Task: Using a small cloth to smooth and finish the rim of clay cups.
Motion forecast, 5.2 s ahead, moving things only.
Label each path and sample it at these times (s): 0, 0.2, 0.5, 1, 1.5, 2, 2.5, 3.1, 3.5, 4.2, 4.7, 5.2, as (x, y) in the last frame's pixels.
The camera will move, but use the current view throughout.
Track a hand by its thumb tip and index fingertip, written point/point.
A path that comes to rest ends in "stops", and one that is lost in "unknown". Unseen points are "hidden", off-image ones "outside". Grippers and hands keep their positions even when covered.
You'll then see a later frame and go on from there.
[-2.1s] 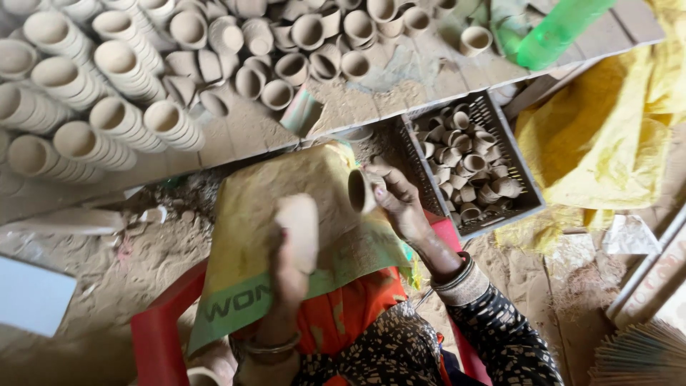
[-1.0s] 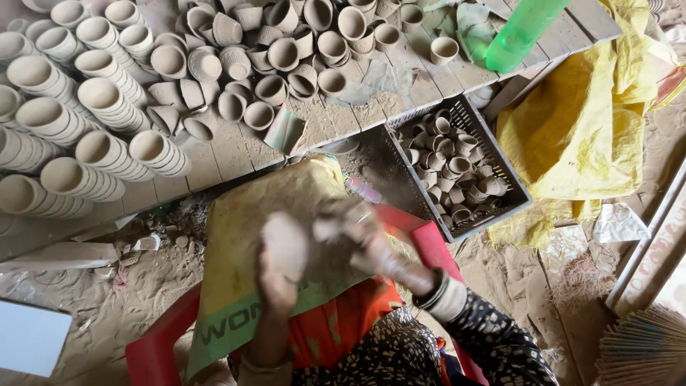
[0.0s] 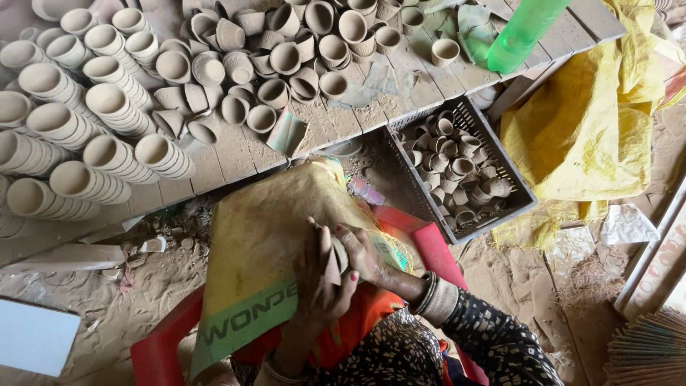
small clay cup: (339, 255) (335, 258) (324, 256) (333, 260) (325, 271) (336, 265) (339, 267) (342, 270) (342, 275) (328, 280) (387, 194) (318, 242)
dusty smoothing cloth: (329, 264) (324, 266) (311, 256) (318, 248) (326, 239) (323, 253) (352, 286) hidden hidden (322, 232) (253, 242) (309, 227)
left hand: (354, 271)/(323, 227) (347, 270)/(317, 228) (327, 258)/(310, 229) (348, 271)/(320, 236) (309, 230)/(331, 219) (336, 260)/(331, 228) (372, 292)/(364, 262) (327, 235)/(326, 209) (341, 251)/(340, 228) (311, 226)/(314, 207) (236, 243)/(241, 226) (279, 241)/(281, 205)
right hand: (342, 229)/(332, 241) (335, 244)/(328, 242) (323, 251)/(322, 247) (327, 263)/(328, 255) (328, 262)/(330, 248) (334, 259)/(331, 246) (333, 280)/(323, 250) (337, 266)/(338, 266) (328, 268)/(329, 259) (324, 280)/(327, 269) (389, 201)/(379, 183) (337, 250)/(325, 231)

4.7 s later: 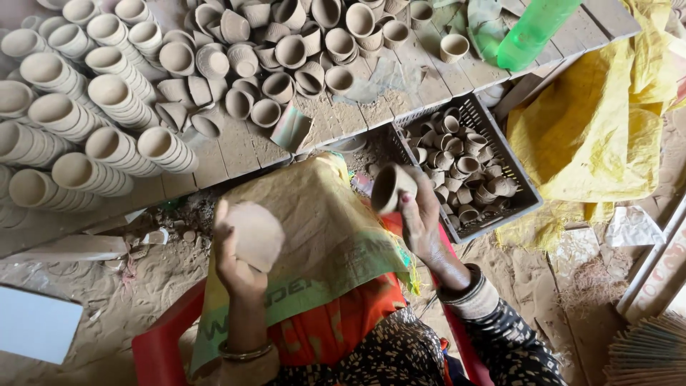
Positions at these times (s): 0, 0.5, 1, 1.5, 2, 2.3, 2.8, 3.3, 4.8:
small clay cup: (392, 190) (320, 237) (382, 218) (372, 209) (364, 212) (373, 220) (368, 226) (367, 231) (379, 221)
dusty smoothing cloth: (255, 235) (312, 221) (276, 242) (300, 239) (309, 231) (308, 234) (331, 234) (339, 242) (311, 251)
left hand: (238, 236)/(244, 218) (281, 235)/(284, 198) (249, 238)/(253, 207) (277, 238)/(283, 210) (308, 237)/(306, 215) (307, 250)/(308, 222) (365, 261)/(369, 233) (368, 260)/(373, 237) (311, 264)/(314, 243)
right hand: (394, 197)/(384, 178) (340, 245)/(328, 226) (387, 186)/(353, 206) (387, 188)/(356, 192) (391, 182)/(352, 192) (389, 191)/(360, 201) (379, 203)/(356, 214) (361, 222)/(356, 214) (391, 193)/(364, 204)

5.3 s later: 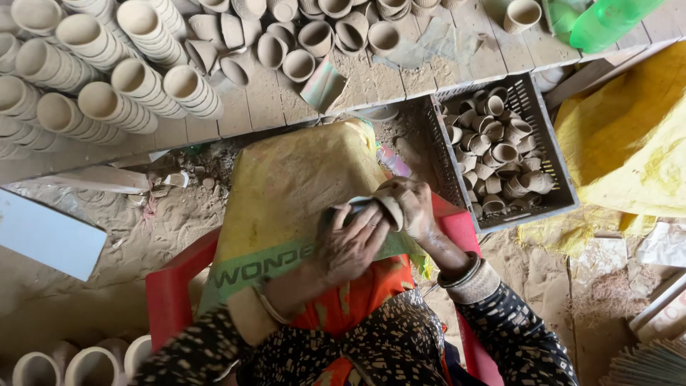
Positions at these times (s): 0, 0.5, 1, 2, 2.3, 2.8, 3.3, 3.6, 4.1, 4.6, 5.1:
small clay cup: (390, 210) (393, 208) (389, 204) (412, 193) (416, 198) (384, 200) (391, 204) (399, 202) (396, 204) (385, 210) (383, 212)
dusty smoothing cloth: (356, 208) (348, 207) (347, 204) (316, 223) (321, 226) (353, 233) (327, 217) (322, 223) (341, 216) (356, 214) (353, 216)
left hand: (389, 249)/(389, 216) (382, 231)/(388, 211) (387, 221)/(386, 206) (298, 216)/(306, 207) (301, 222)/(308, 213) (337, 221)/(353, 213) (321, 218)/(330, 197) (321, 227)/(327, 197) (352, 244)/(358, 214) (394, 248)/(390, 216) (381, 242)/(387, 216)
right hand: (388, 197)/(384, 189) (387, 196)/(386, 187) (389, 190)/(378, 188) (421, 170)/(385, 187) (421, 169)/(389, 192) (409, 171)/(377, 179) (403, 178)/(372, 184) (407, 177)/(373, 190) (415, 181)/(383, 184) (392, 191)/(371, 197) (388, 191)/(371, 195)

